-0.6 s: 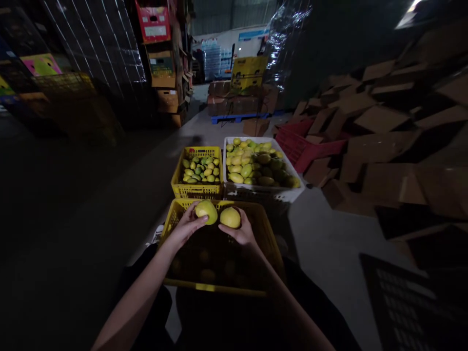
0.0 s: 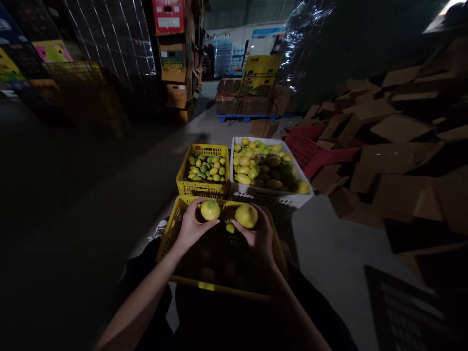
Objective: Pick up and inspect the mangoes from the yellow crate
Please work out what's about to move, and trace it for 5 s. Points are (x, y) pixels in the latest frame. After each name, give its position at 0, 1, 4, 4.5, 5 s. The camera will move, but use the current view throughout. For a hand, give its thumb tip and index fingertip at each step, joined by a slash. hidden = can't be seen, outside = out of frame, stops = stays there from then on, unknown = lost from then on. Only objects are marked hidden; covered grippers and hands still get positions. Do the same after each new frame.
yellow-green mango: (211, 210) (219, 218) (204, 226) (206, 227) (210, 235)
yellow mango: (246, 215) (243, 222) (233, 234) (235, 231) (239, 240)
left hand: (218, 219)/(206, 201) (226, 229)/(219, 210) (196, 215)/(201, 213) (202, 216)/(211, 216) (207, 218)/(213, 222)
right hand: (234, 219)/(248, 206) (233, 229)/(246, 210) (239, 220)/(230, 219) (243, 217)/(230, 219) (246, 224)/(231, 229)

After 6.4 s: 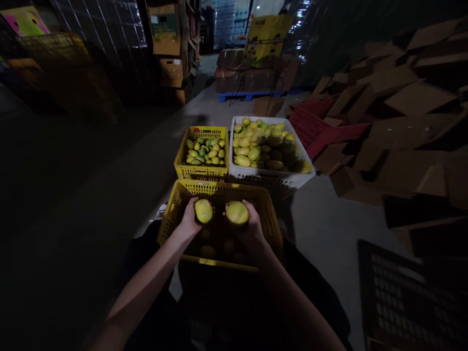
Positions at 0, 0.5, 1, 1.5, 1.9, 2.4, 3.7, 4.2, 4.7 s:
yellow-green mango: (203, 211) (205, 206) (206, 205) (209, 202) (212, 202) (210, 200) (216, 198) (213, 192) (205, 202)
yellow mango: (237, 213) (234, 208) (231, 207) (229, 205) (232, 203) (232, 200) (241, 201) (238, 199) (226, 203)
left hand: (199, 198)/(205, 197) (198, 199)/(204, 198) (198, 200)/(209, 200) (201, 196)/(213, 198) (203, 195)/(219, 199) (201, 192)/(215, 203) (218, 212)/(209, 188) (204, 195)/(205, 189) (205, 192)/(209, 190)
right hand: (242, 200)/(236, 203) (240, 199)/(230, 201) (239, 202)/(228, 203) (238, 201)/(220, 202) (242, 196)/(224, 202) (236, 195)/(225, 201) (230, 214)/(245, 191) (237, 207)/(236, 195) (234, 202)/(229, 200)

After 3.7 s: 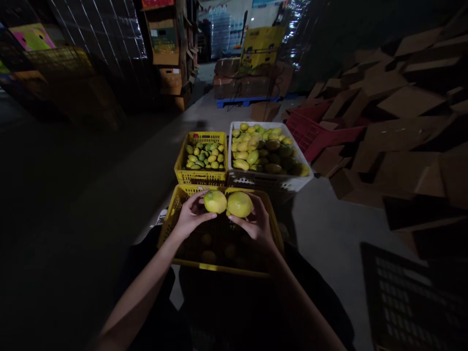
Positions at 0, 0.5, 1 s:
yellow-green mango: (215, 202) (212, 196) (204, 206)
yellow mango: (240, 205) (236, 203) (225, 207)
left hand: (217, 216)/(208, 193) (203, 199)/(204, 193) (204, 197)/(208, 195)
right hand: (229, 218)/(243, 195) (236, 211)/(235, 199) (233, 206)/(228, 204)

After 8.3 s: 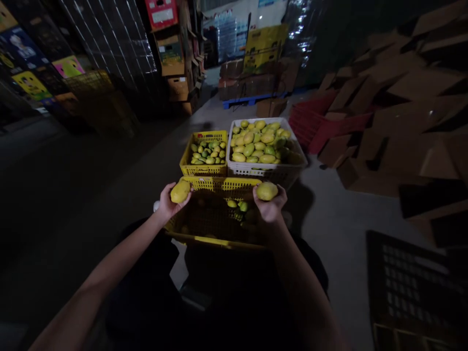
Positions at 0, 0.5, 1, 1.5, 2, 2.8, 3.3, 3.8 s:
yellow mango: (180, 192) (181, 187) (192, 178) (204, 177) (204, 174) (202, 175) (202, 183) (200, 175)
yellow-green mango: (267, 191) (245, 189) (220, 187) (228, 180) (223, 171) (219, 176) (217, 185) (217, 178)
left hand: (176, 183)/(187, 182) (175, 177)/(187, 183) (185, 167)/(198, 176) (211, 182)/(205, 169) (210, 182)/(205, 168) (199, 175)/(203, 174) (205, 177)/(207, 175) (194, 168)/(202, 170)

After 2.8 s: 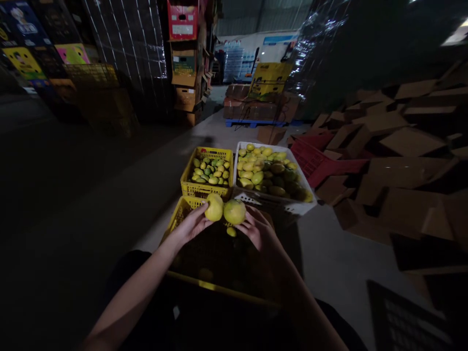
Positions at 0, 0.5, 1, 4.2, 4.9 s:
yellow mango: (214, 207) (212, 216) (211, 206) hidden hidden
yellow-green mango: (234, 212) (231, 223) (232, 215) hidden hidden
left hand: (210, 206)/(214, 205) (219, 211)/(218, 207) (205, 196)/(214, 199) unknown
right hand: (247, 213)/(244, 207) (226, 228)/(226, 217) (241, 212)/(234, 210) (234, 213)/(240, 196) (231, 210)/(234, 195)

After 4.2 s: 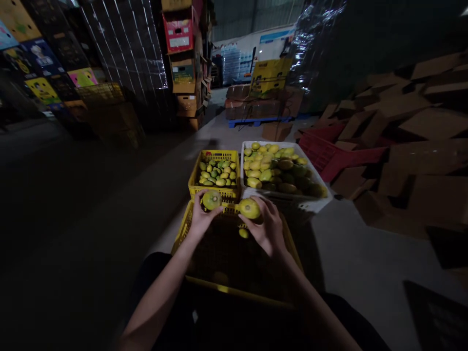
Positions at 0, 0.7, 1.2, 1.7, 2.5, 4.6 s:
yellow-green mango: hidden (219, 207) (218, 212) (219, 219) (213, 209) (193, 209)
yellow mango: (249, 209) (241, 207) (241, 215) (239, 222) (246, 218) (219, 199)
right hand: (243, 213)/(248, 196) (240, 211)/(240, 195) (237, 211)/(238, 199) (241, 211)/(233, 221) (247, 206)/(240, 208) (218, 189)/(213, 191)

